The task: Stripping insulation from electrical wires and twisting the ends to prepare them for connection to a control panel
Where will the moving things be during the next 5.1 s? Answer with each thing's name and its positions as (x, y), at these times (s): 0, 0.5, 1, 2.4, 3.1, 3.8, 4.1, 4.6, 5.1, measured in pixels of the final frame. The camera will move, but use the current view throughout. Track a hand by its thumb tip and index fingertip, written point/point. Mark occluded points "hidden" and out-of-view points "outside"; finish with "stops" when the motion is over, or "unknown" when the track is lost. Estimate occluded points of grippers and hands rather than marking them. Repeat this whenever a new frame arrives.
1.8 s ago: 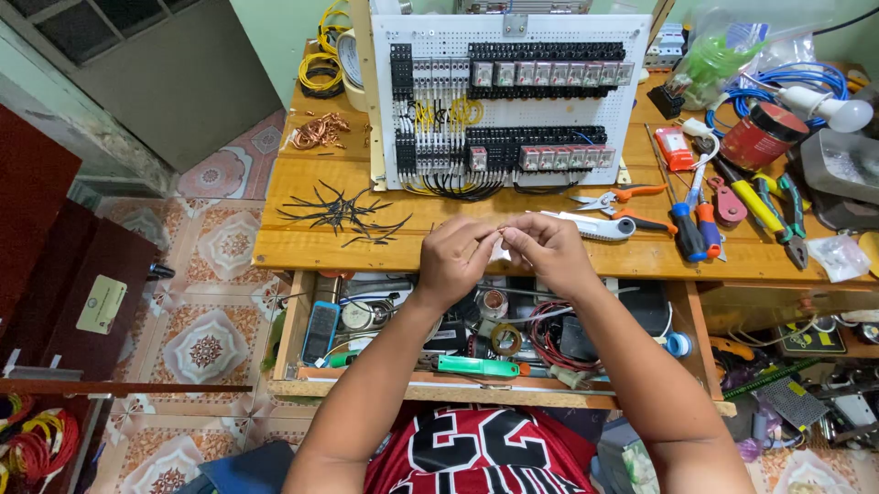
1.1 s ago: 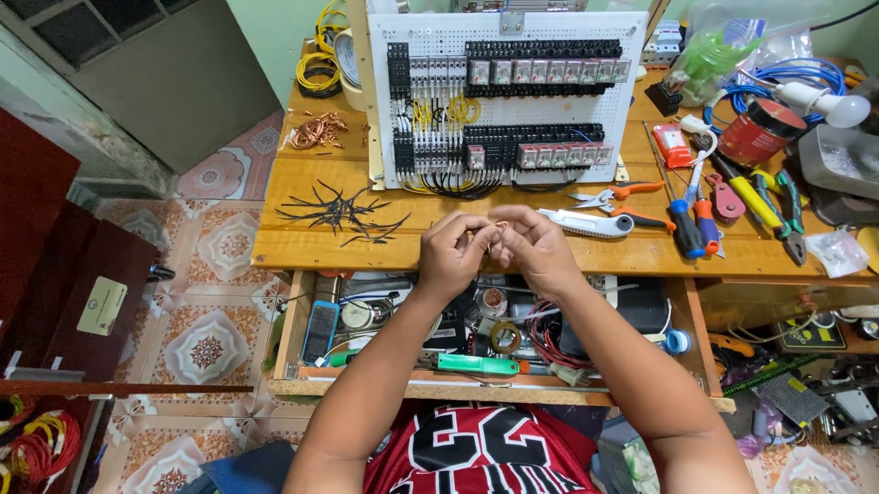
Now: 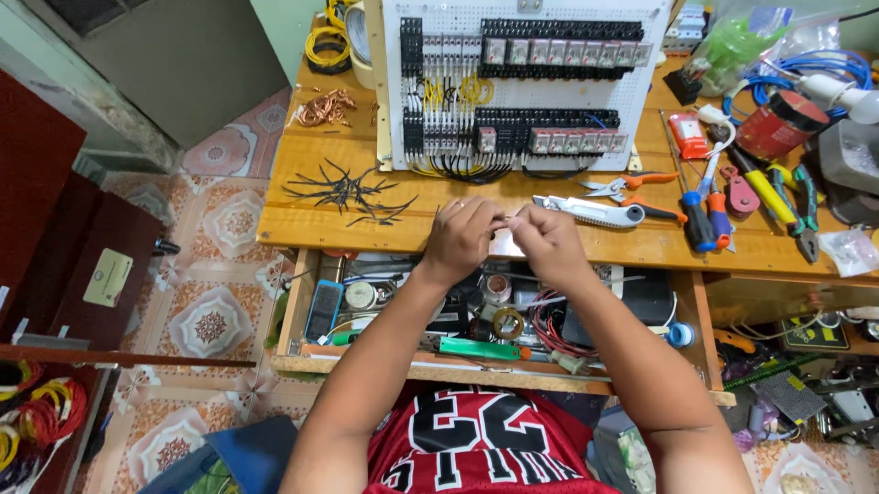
thin black wire with bare copper end: (505, 220) (501, 217) (497, 222) (519, 224) (487, 221) (523, 264) (534, 230) (550, 221) (549, 234)
curved strip of black insulation: hidden hidden hidden hidden hidden hidden (363, 116) (409, 196) (421, 191)
left hand: (507, 220)/(498, 221) (501, 208)/(494, 212) (484, 197)/(489, 206) (517, 225)/(517, 219) (476, 184)/(477, 199) (269, 62)/(284, 70) (335, 99)/(331, 106) (404, 190)/(404, 180) (540, 247)/(553, 241)
right hand: (508, 220)/(515, 243) (506, 219)/(513, 244) (506, 233)/(508, 255) (561, 202)/(540, 202) (517, 211)/(502, 219) (550, 250)/(537, 264) (590, 198)/(573, 213) (617, 178)/(603, 189) (621, 202)/(603, 217)

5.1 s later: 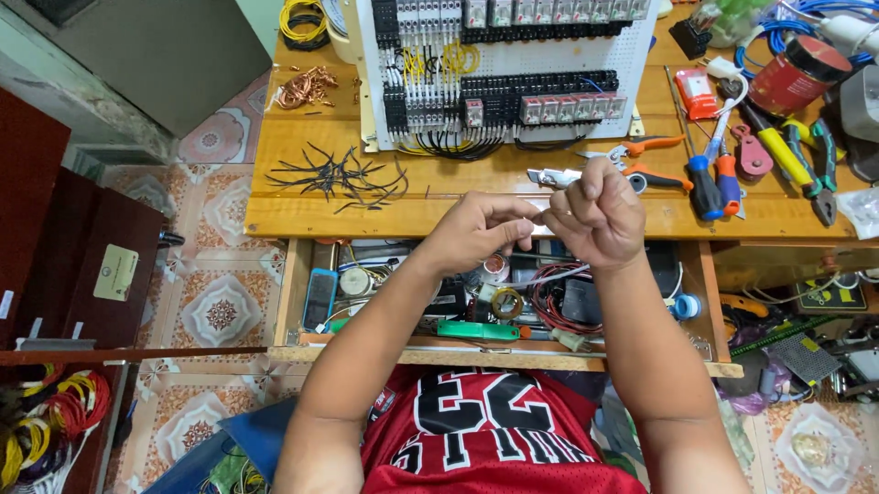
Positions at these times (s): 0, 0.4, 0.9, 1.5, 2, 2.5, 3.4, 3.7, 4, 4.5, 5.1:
thin black wire with bare copper end: (538, 214) (531, 196) (529, 197) (516, 200) (530, 199) (522, 207) (548, 205) (552, 190) (531, 163) (501, 183) (492, 209)
left hand: (531, 227)/(544, 220) (515, 195)/(518, 186) (514, 207)/(516, 195) (515, 207)/(508, 201) (531, 206)/(525, 195) (519, 193)/(520, 199) (550, 233)/(565, 220) (542, 206)/(537, 191) (507, 157)/(503, 160) (497, 195)/(485, 171) (470, 199)/(477, 196)
right hand: (613, 177)/(595, 194) (581, 197)/(564, 213) (597, 164)/(560, 157) (522, 204)/(513, 191) (542, 178)/(533, 187) (536, 178)/(530, 185) (564, 170)/(558, 173) (591, 174)/(580, 179) (561, 140)/(551, 145) (509, 175)/(503, 173) (492, 194)/(495, 206)

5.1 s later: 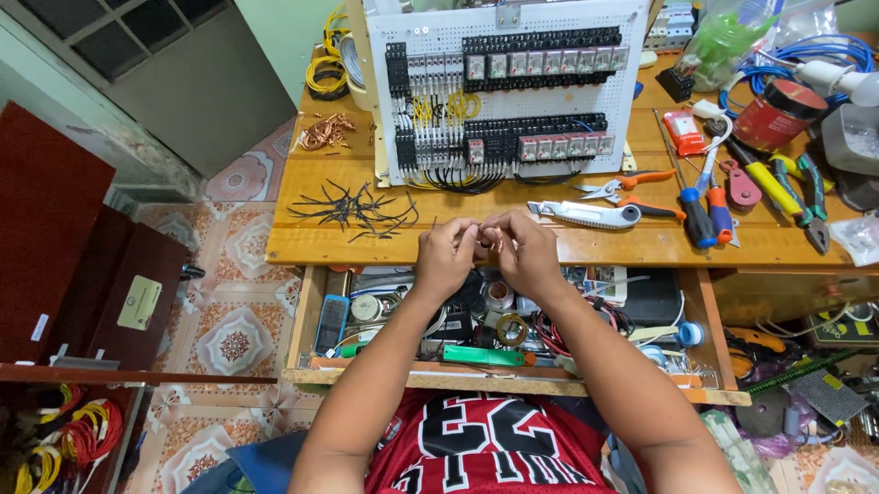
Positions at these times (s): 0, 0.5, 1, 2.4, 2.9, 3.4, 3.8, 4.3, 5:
thin black wire with bare copper end: (492, 237) (481, 242) (491, 235) (481, 244) (468, 245) (481, 242) (489, 242) (484, 248) (474, 249)
left hand: (472, 228)/(479, 226) (471, 238)/(480, 231) (485, 235)/(483, 230) (477, 238)/(483, 234) (460, 221)/(465, 230) (481, 237)/(488, 234) (488, 247)/(494, 241) (496, 253)/(483, 254) (495, 256)/(465, 261)
right hand: (491, 223)/(494, 234) (492, 226)/(488, 236) (495, 228)/(495, 241) (489, 235)/(485, 243) (475, 246)/(466, 244) (483, 239)/(482, 227) (496, 242)/(490, 236) (486, 247)/(490, 243) (480, 247)/(470, 243)

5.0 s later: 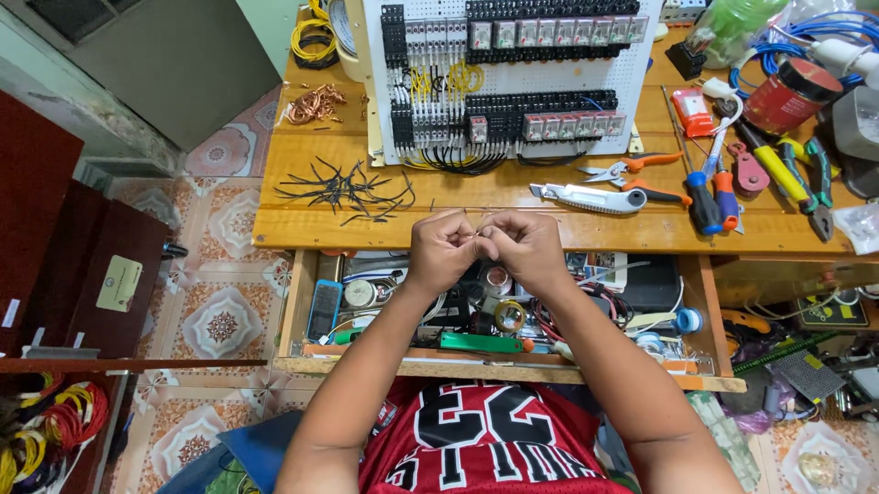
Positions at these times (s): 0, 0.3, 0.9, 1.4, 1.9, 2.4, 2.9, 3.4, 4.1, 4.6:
thin black wire with bare copper end: (477, 235) (479, 228) (488, 234) (483, 252) (469, 222) (483, 226) (491, 224) (493, 222) (490, 233) (477, 218)
left hand: (499, 242)/(467, 247) (499, 235)/(470, 239) (485, 235)/(496, 239) (495, 276)/(467, 266) (469, 217)/(471, 212) (481, 222)/(490, 217) (490, 225)/(494, 230) (487, 225)/(502, 228) (489, 222)/(502, 232) (435, 203)/(441, 207)
right hand: (483, 232)/(473, 228) (490, 221)/(482, 216) (495, 229)/(505, 236) (480, 252)/(491, 276) (504, 218)/(490, 233) (488, 220)/(482, 206) (492, 228)/(493, 224) (498, 220)/(489, 220) (496, 229)/(491, 203) (533, 231)/(511, 235)

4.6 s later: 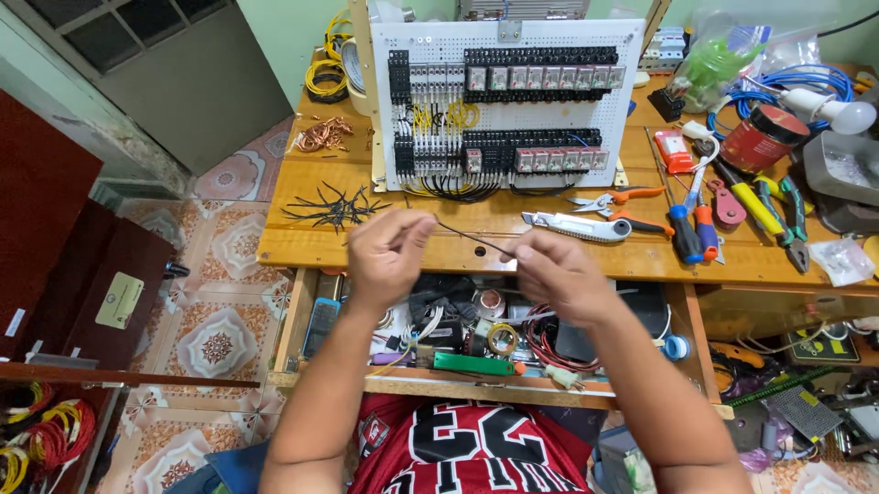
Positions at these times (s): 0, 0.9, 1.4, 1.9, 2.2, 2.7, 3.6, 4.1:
thin black wire with bare copper end: (470, 236) (495, 230) (476, 242) (445, 233) (452, 237) (464, 244) (462, 233) (439, 234)
left hand: (431, 220)/(436, 225) (488, 228)/(491, 224) (470, 230)/(473, 230) (463, 215)/(458, 228) (460, 232)/(457, 229) (466, 213)/(464, 214) (453, 200)/(454, 203) (442, 221)/(431, 212)
right hand: (521, 250)/(502, 253) (701, 319)/(697, 308) (481, 246)/(485, 222) (455, 232)/(466, 222) (461, 243)/(472, 245) (465, 230)/(476, 242) (473, 189)/(471, 190) (391, 192)/(379, 188)

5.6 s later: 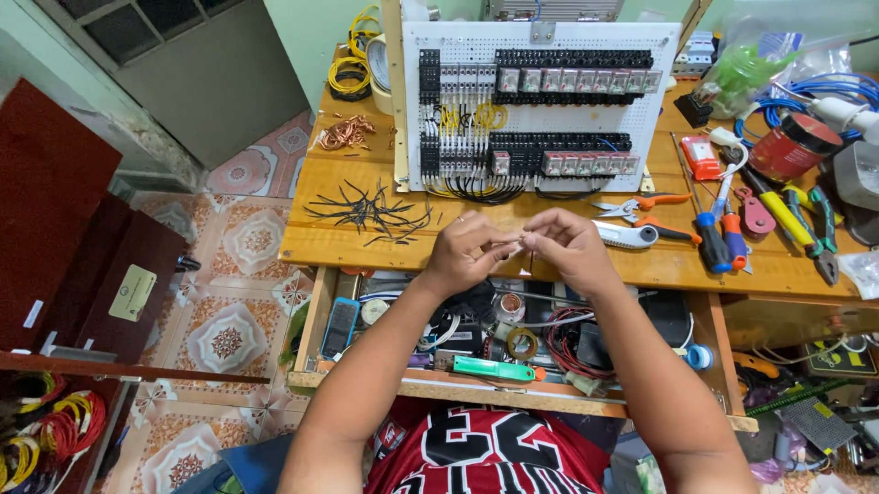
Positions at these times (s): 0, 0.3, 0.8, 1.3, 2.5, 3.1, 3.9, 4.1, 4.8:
thin black wire with bare copper end: (525, 247) (512, 244) (492, 240) (483, 238) (478, 218) (482, 241) (488, 234) (499, 237) (511, 231)
left hand: (517, 246)/(515, 238) (506, 233)/(504, 229) (491, 221)/(490, 222) (484, 216)/(486, 215) (473, 201)/(473, 200) (454, 218)/(460, 217) (488, 218)/(481, 218) (495, 230)/(497, 227) (507, 231)/(512, 226)
right hand: (527, 240)/(526, 226) (519, 247)/(516, 241) (507, 232)/(506, 238) (493, 235)/(500, 212) (475, 246)/(478, 230) (399, 196)/(397, 189) (495, 248)/(491, 232) (506, 243)/(497, 240) (516, 227)/(517, 225)

